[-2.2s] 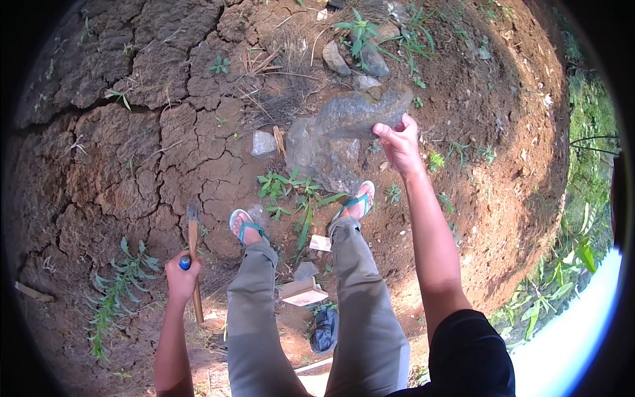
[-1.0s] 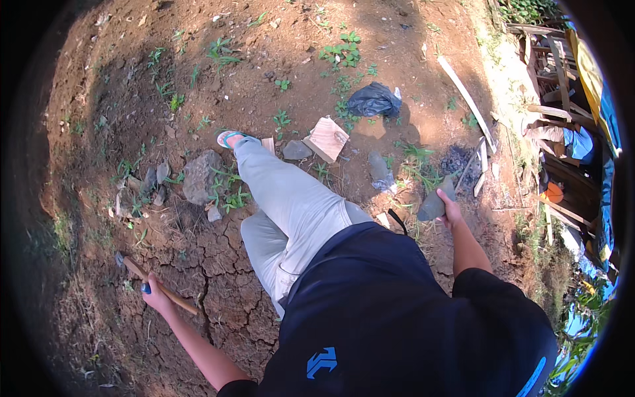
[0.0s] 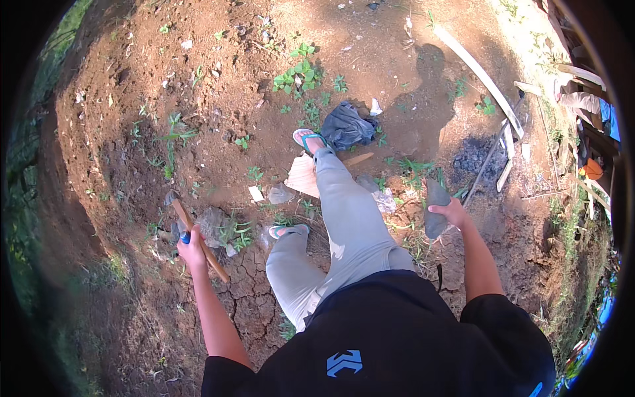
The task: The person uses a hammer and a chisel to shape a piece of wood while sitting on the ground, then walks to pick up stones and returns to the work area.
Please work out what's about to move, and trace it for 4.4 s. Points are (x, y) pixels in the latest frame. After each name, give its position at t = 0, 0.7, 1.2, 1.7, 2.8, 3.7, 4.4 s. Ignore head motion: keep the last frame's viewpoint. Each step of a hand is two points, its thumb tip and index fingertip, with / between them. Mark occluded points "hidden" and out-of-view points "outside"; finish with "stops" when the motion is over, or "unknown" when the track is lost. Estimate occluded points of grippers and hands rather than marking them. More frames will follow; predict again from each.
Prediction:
wooden-handled hammer: (196, 236) (222, 279) (263, 286) (288, 223) (302, 208) (301, 206) (297, 211)
blue-handled chisel: (186, 238) (213, 283) (254, 287) (281, 222) (298, 205) (296, 203) (292, 206)
flat dark grey stone: (437, 208) (437, 272) (424, 238) (399, 217) (383, 206) stops
left hand: (201, 223)/(204, 230) (227, 273)/(228, 276) (262, 278)/(263, 282) (292, 219)/(288, 222) (307, 205)/(301, 209) (305, 203)/(300, 207) (302, 205)/(296, 210)
right hand: (438, 212)/(442, 204) (433, 276)/(436, 266) (421, 242)/(426, 229) (397, 215)/(398, 214) (385, 208)/(388, 210) (382, 213)/(384, 216) (375, 204)/(388, 212)

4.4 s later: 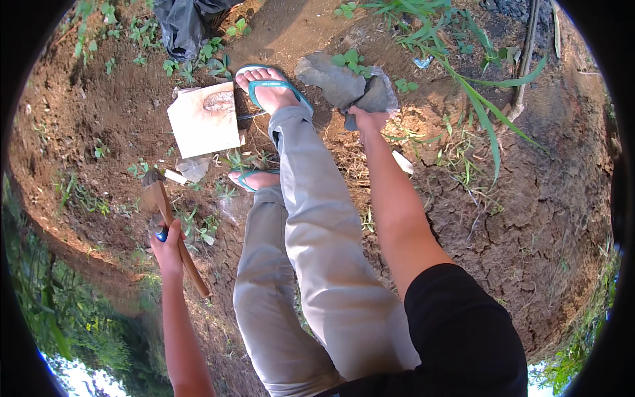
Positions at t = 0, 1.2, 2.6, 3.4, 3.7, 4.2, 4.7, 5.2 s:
wooden-handled hammer: (176, 232) (180, 241) (179, 258) (195, 255) (193, 255) (194, 257) (190, 280) (208, 294)
blue-handled chisel: (162, 234) (168, 245) (170, 264) (185, 259) (183, 259) (184, 262) (183, 286) (203, 300)
flat dark grey stone: (368, 100) (359, 115) (318, 114) (306, 96) (304, 98) (305, 96) (301, 108) (301, 108)
left hand: (177, 219)/(177, 228) (183, 228)/(184, 234) (180, 248)/(184, 251) (193, 246)/(198, 250) (191, 245)/(197, 250) (191, 248)/(197, 252) (187, 274)/(194, 274) (204, 288)/(210, 290)
right hand: (349, 108)/(383, 111) (353, 112)/(361, 120) (326, 133)/(341, 99) (311, 117)/(318, 94) (311, 121)/(320, 98) (310, 115)/(319, 93) (390, 177)/(397, 148) (335, 109)/(338, 98)

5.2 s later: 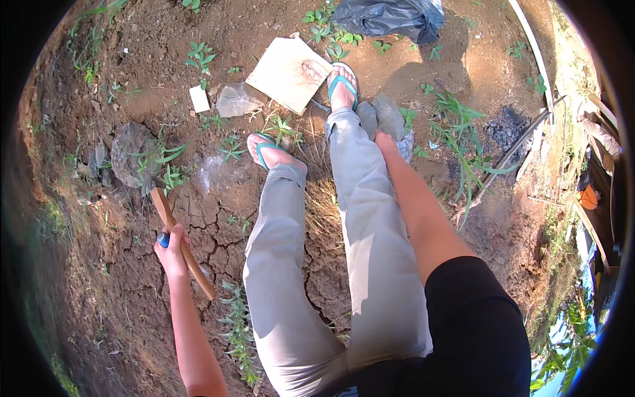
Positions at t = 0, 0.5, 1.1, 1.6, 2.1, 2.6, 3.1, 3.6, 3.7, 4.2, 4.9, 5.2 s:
wooden-handled hammer: (177, 236) (205, 203) (200, 182) (215, 187) (219, 171) (225, 170) (223, 163) (223, 163) (222, 162) (232, 158) (230, 154) (239, 155)
blue-handled chisel: (164, 240) (191, 202) (184, 179) (201, 184) (204, 169) (211, 166) (208, 158) (208, 159) (207, 158) (218, 153) (217, 149) (225, 149)
flat dark grey stone: (367, 119) (366, 115) (367, 121) (364, 118) (364, 121) (364, 117) (366, 121) (378, 158) (393, 162) (394, 156) stops
left hand: (177, 224)/(181, 232) (210, 190)/(210, 199) (206, 169)/(203, 177) (222, 174)/(219, 184) (226, 159)/(223, 169) (235, 157)/(231, 167) (232, 150)/(227, 159) (231, 150)/(226, 162) (231, 150)/(226, 162) (240, 147)/(234, 158) (239, 143)/(233, 155) (247, 145)/(241, 155)
right hand: (374, 139)/(376, 134) (360, 130)/(374, 123) (365, 135)/(375, 124) (358, 140)/(372, 125) (366, 139)/(371, 123) (356, 137)/(375, 116) (350, 137)/(375, 118) (374, 175)/(388, 152) (381, 177)/(400, 160) (393, 167)/(385, 150) (377, 155)/(395, 152) (382, 157)/(399, 155)

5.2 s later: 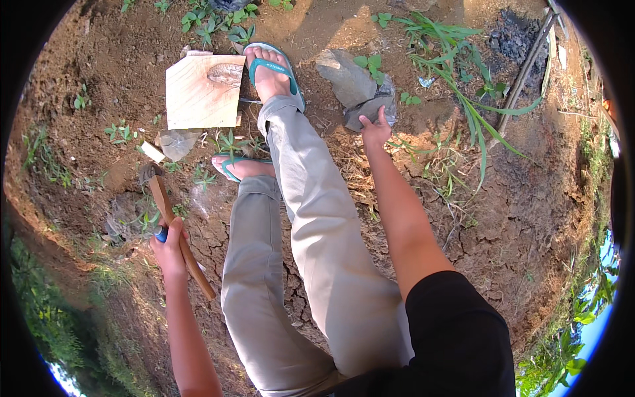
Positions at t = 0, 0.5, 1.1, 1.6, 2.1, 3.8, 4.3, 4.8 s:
wooden-handled hammer: (176, 231) (169, 238) (169, 308) (217, 328) (234, 312) hidden hidden hidden
blue-handled chisel: (162, 234) (156, 243) (162, 314) (211, 334) (227, 316) hidden hidden hidden
left hand: (176, 220)/(180, 227) (165, 233)/(171, 238) (166, 302)/(172, 301) (205, 322)/(215, 323) (223, 308)/(233, 307) unknown
right hand: (360, 118)/(380, 108) (359, 118)/(380, 114) (392, 172)/(390, 129) (387, 73)/(336, 25) (352, 183)/(299, 156) (364, 65)/(350, 73) outside (122, 213)/(123, 222)

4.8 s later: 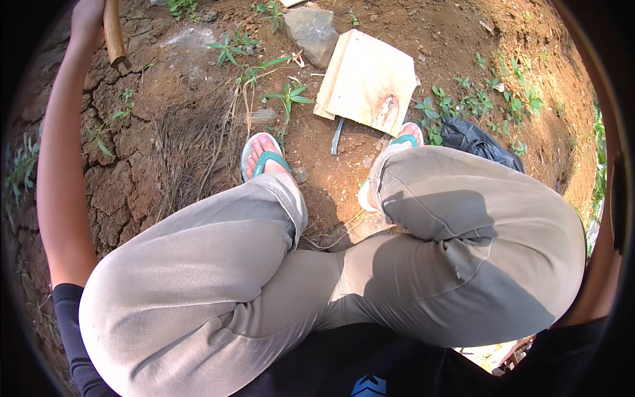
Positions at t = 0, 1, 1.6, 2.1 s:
wooden-handled hammer: hidden hidden (69, 61) (48, 90)
house-shaped wooden piece: (367, 82) (368, 85) (366, 85) outside
right hand: outside (376, 113)/(369, 63) (373, 67)/(381, 58) (489, 7)/outside

